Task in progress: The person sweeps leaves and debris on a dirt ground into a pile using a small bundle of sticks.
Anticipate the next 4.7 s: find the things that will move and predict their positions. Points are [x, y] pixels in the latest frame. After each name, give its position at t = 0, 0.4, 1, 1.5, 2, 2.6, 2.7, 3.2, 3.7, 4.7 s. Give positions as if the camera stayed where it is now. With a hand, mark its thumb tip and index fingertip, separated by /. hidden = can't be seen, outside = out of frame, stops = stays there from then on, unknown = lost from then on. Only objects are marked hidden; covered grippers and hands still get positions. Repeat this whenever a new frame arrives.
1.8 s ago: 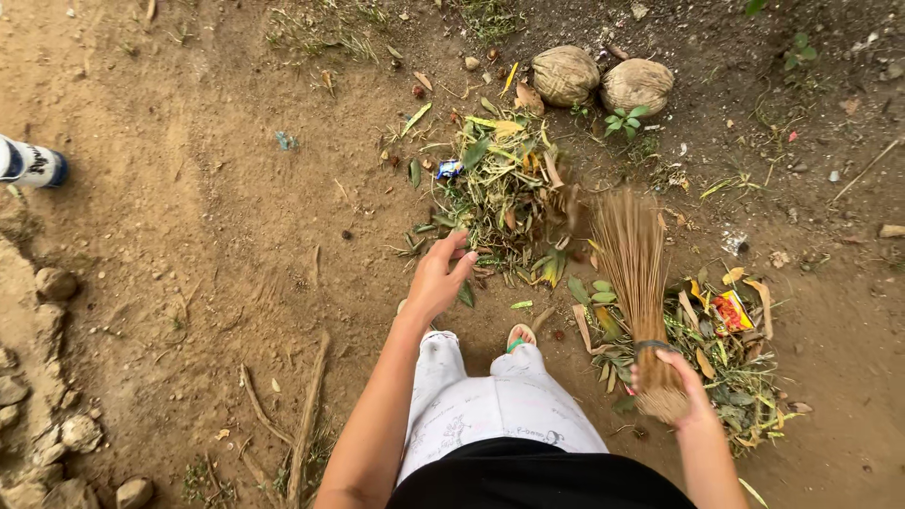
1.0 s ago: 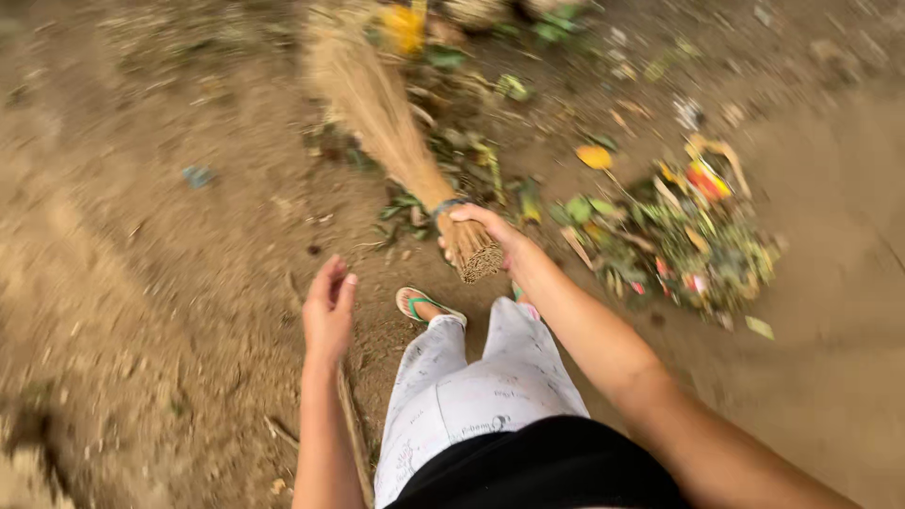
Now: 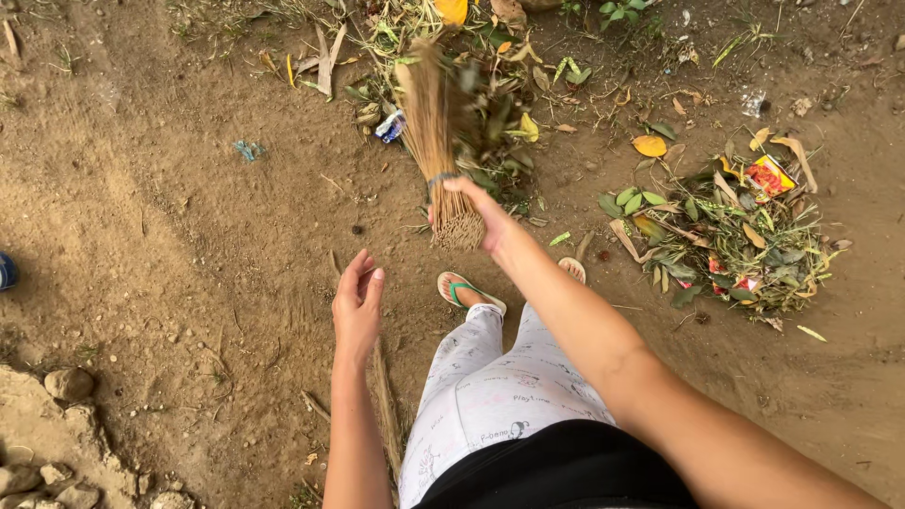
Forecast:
stick bundle broom: [436, 144] [520, 210] [419, 206] [493, 238] [383, 235] [514, 220] [542, 247] [378, 204] [346, 137] [492, 208]
pile of green leaves and grass clippings: [452, 92] [411, 115] [415, 80] [402, 102] [390, 115] [373, 106] [373, 106] [318, 90] [234, 69] [351, 40]
small blue and white wrapper: [390, 127] [390, 127] [390, 127] [390, 127] [390, 127] [390, 127] [390, 127] [390, 127] [286, 138] [374, 136]
left hand: [380, 272]/[364, 252] [392, 254]/[380, 232] [372, 259]/[361, 237] [499, 251]/[507, 272] [401, 253]/[409, 249] [530, 242]/[539, 243] [555, 261]/[561, 265] [393, 216]/[367, 204] [403, 198]/[358, 179] [471, 189]/[463, 173]
right hand: [451, 187]/[437, 195] [552, 268]/[540, 274] [444, 239]/[434, 250] [513, 266]/[499, 276] [409, 267]/[402, 278] [492, 273]/[503, 262] [517, 279]/[516, 285] [389, 254]/[412, 217] [411, 253]/[424, 194] [549, 307]/[541, 283]

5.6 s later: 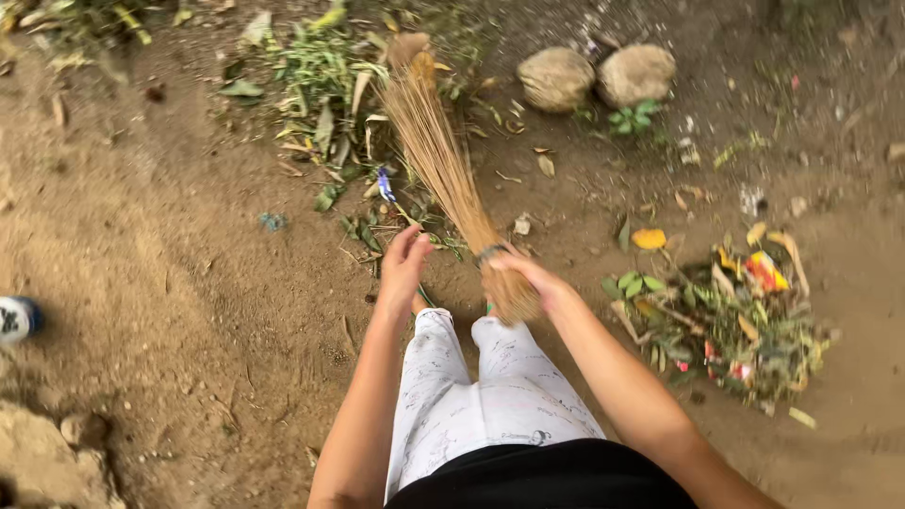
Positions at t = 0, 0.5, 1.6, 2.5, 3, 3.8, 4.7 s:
stick bundle broom: [455, 191] [480, 267] [199, 101] [266, 218] [324, 316] [306, 245] [371, 250]
pile of green leaves and grass clippings: [346, 99] [270, 98] outside [145, 75] [144, 114] stops
left hand: [426, 239]/[421, 228] [493, 255]/[504, 272] [242, 183]/[243, 161] [308, 255]/[294, 237] [222, 267]/[238, 260] [210, 277]/[226, 266] [156, 223]/[176, 215]
right hand: [494, 264]/[491, 248] [472, 270]/[466, 278] [231, 220]/[267, 173] [293, 281]/[301, 271] [365, 343]/[376, 345] [343, 294]/[367, 272] [371, 273]/[377, 278]

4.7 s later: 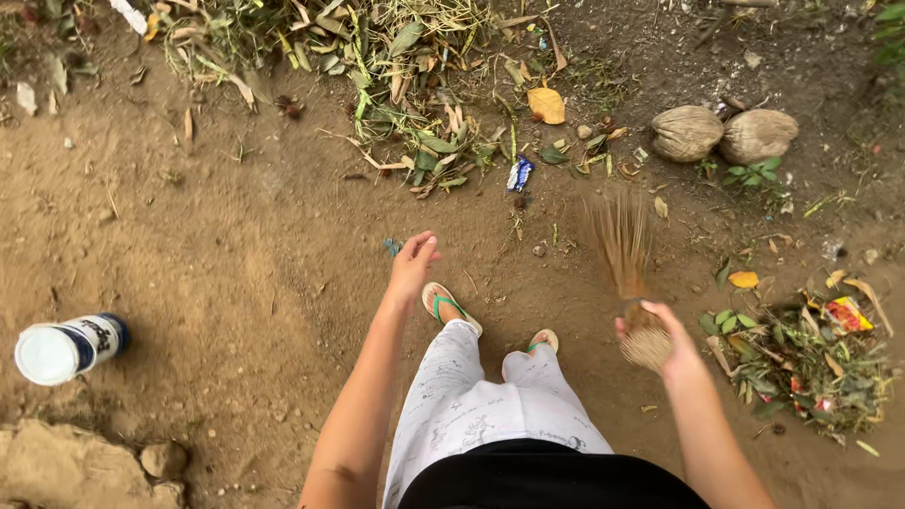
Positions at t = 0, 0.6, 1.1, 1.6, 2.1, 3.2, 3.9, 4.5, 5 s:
stick bundle broom: [632, 276] [456, 160] [656, 272] [469, 84] [604, 180] [605, 230] [464, 178] [349, 129] [360, 117]
pile of green leaves and grass clippings: [417, 85] [413, 31] [432, 43] [386, 37] [378, 61] [378, 61] [378, 61] [353, 14] [364, 6]
small blue and white wrapper: [520, 174] [329, 39] [272, 74] stops
left hand: [434, 240]/[434, 233] [423, 237]/[425, 231] [469, 212]/[470, 207] [430, 196]/[429, 191] [441, 166]/[442, 161] [459, 169]/[456, 160] [483, 199]/[495, 222] [361, 144]/[356, 135] [382, 157]/[391, 153]
right hand: [644, 298]/[628, 303] [499, 247]/[507, 216] [656, 279]/[647, 280] [508, 157]/[497, 154] [605, 221]/[594, 227] [590, 227]/[581, 233] [490, 216]/[474, 229] [365, 165]/[361, 172] [359, 189]/[366, 177]

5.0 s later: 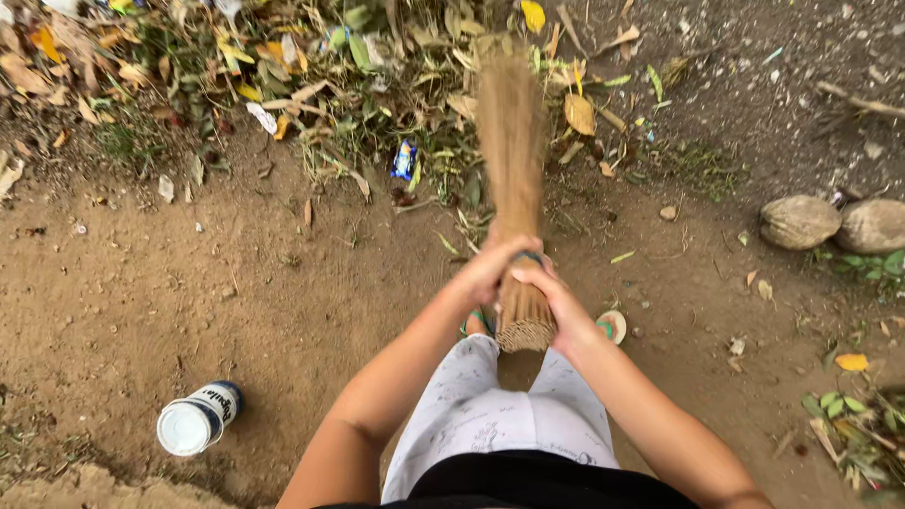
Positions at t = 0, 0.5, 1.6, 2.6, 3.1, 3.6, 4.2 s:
stick bundle broom: [516, 205] [494, 268] [658, 289] [615, 229] [416, 14] [606, 150] [472, 87]
pile of green leaves and grass clippings: [452, 99] [452, 99] [452, 99] [452, 99] [464, 49] [515, 23] outside
left hand: [535, 241]/[534, 235] [485, 269]/[489, 269] [500, 246]/[496, 235] [620, 249]/[615, 252] [478, 89]/[431, 73] [609, 179]/[580, 158] [474, 91]/[450, 77]
right hand: [520, 273]/[515, 258] [481, 282]/[467, 294] [640, 282]/[627, 287] [614, 252]/[601, 259] [486, 117]/[478, 90] [596, 175]/[578, 185] [470, 107]/[481, 101]

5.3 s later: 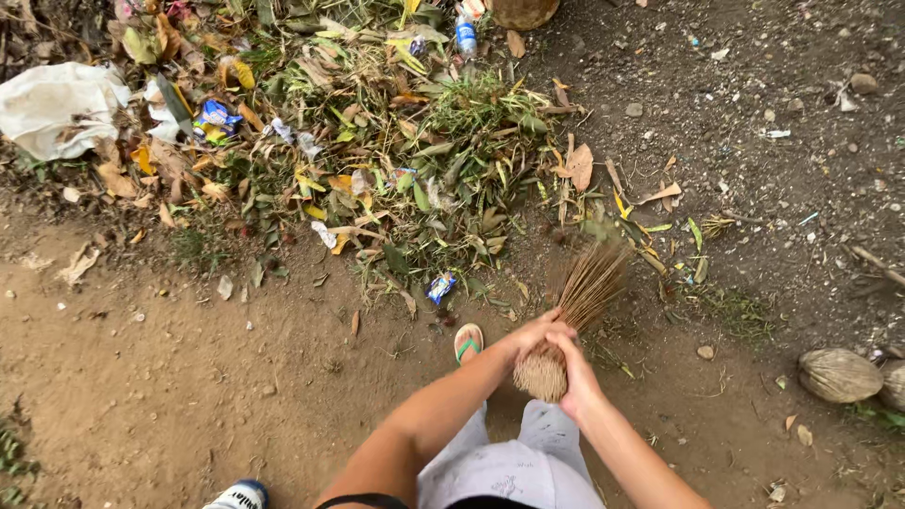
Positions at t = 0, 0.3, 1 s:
stick bundle broom: [573, 311] [497, 217] [580, 267]
pile of green leaves and grass clippings: [460, 163] [449, 152] [421, 149]
left hand: [565, 327]/[550, 304] [509, 235]/[482, 218] [485, 271]/[473, 253]
right hand: [548, 331]/[537, 333] [498, 250]/[503, 237] [602, 328]/[584, 330]

